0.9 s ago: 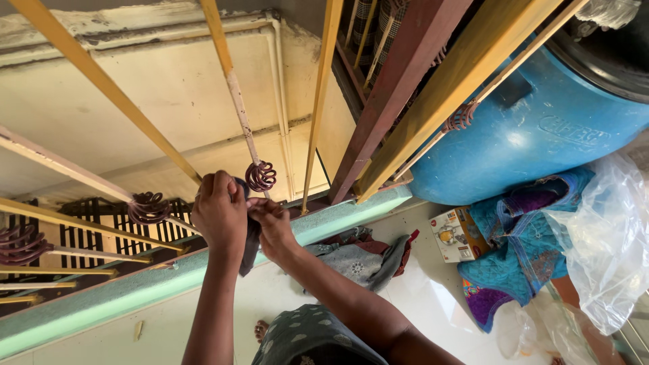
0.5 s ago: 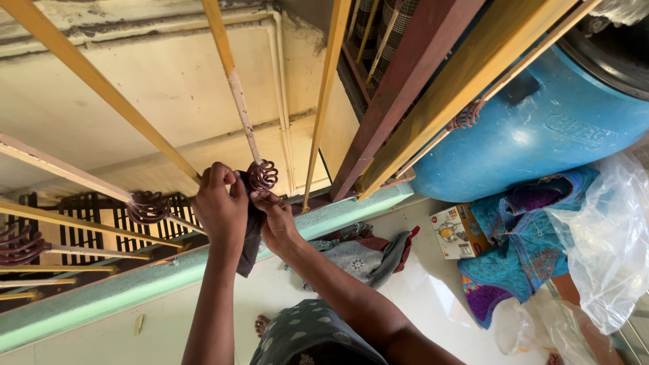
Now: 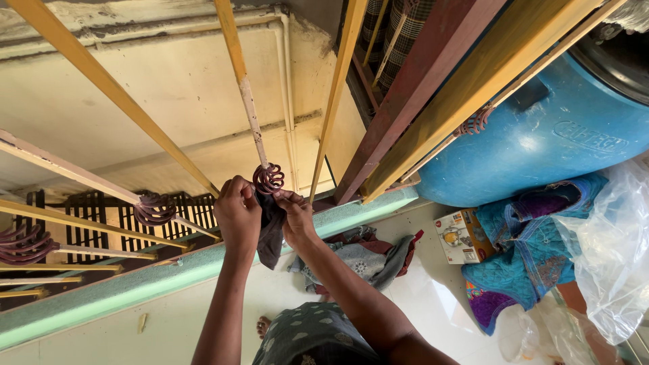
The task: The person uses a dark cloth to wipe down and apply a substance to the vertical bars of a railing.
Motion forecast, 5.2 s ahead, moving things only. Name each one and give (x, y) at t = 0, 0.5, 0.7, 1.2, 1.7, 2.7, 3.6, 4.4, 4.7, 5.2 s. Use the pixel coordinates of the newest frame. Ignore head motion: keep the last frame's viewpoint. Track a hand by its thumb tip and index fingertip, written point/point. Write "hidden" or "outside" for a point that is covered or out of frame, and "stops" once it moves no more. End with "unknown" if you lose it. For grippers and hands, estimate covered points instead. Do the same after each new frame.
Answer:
dark cloth with white pattern: (270, 229) (262, 228) (259, 233) (257, 227) (254, 228) (281, 218) (264, 224) (272, 231) (270, 234) (270, 237)
left hand: (245, 193)/(245, 197) (237, 187)/(240, 189) (240, 188)/(240, 188) (241, 179)/(244, 175) (250, 168)/(247, 174) (280, 181)/(277, 155) (271, 174)/(276, 163) (276, 176)/(283, 163) (270, 175)/(276, 161) (274, 178)/(275, 164)
right hand: (275, 199)/(277, 193) (261, 206)/(265, 200) (255, 206)/(258, 199) (258, 197)/(259, 189) (260, 198)/(264, 197) (284, 196)/(279, 190) (275, 195)/(275, 185) (278, 201)/(282, 196) stops

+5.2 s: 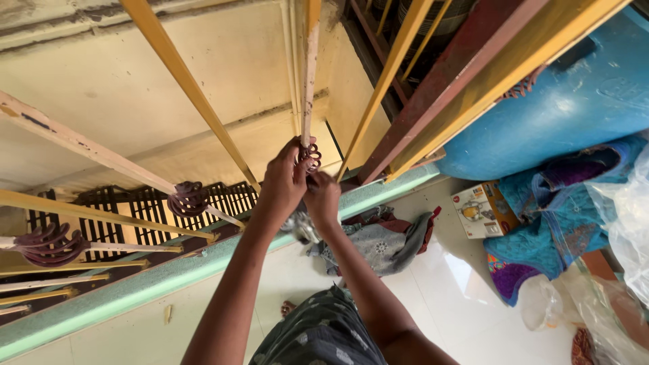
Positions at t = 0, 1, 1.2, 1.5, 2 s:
left hand: (310, 158)/(312, 142) (298, 174)/(291, 149) (293, 180)/(286, 144) (291, 183)/(284, 143) (294, 187)/(288, 143)
right hand: (305, 182)/(307, 174) (301, 187)/(301, 181) (299, 198)/(302, 193) (299, 200)/(299, 195) (302, 201)/(305, 195)

